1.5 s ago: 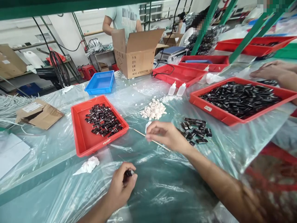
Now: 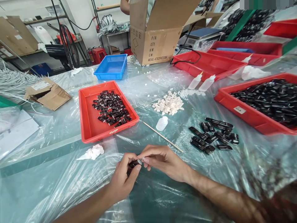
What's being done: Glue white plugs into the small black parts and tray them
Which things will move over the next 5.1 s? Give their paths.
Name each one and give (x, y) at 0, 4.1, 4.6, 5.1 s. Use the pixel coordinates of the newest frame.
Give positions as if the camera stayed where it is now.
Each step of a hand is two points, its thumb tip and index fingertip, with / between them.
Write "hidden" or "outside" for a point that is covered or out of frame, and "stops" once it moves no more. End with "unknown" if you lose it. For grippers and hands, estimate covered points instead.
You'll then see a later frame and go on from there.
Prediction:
small black part: (134, 164) hidden hidden (127, 172)
translucent glue bottle: (162, 123) (162, 123) (161, 124) (155, 160)

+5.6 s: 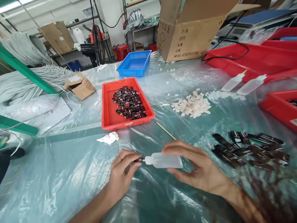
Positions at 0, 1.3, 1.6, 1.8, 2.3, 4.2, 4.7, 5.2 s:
small black part: (138, 160) (141, 164) (140, 163) (139, 162) (138, 164) hidden hidden (143, 172)
translucent glue bottle: (164, 160) (168, 163) (172, 150) (171, 153) (162, 166) (164, 138) stops
right hand: (167, 165)/(161, 155) (169, 168)/(164, 156) (172, 152)/(171, 144) (171, 157)/(170, 147) (167, 172)/(159, 158) unknown

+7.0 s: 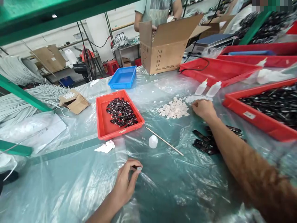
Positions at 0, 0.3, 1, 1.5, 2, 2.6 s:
small black part: (136, 168) (138, 170) (142, 174) (143, 175) hidden hidden
small translucent white plug: hidden (165, 135) (146, 170) (147, 173) hidden hidden
left hand: (138, 168)/(141, 166) (140, 171)/(143, 170) (144, 176)/(147, 175) (141, 177)/(148, 175) (123, 133)/(127, 124) (126, 157)/(133, 160)
right hand: (193, 100)/(195, 105) (165, 133)/(164, 136) (144, 171)/(149, 173) (144, 173)/(147, 174) (153, 164)/(152, 161) (156, 170)/(158, 169)

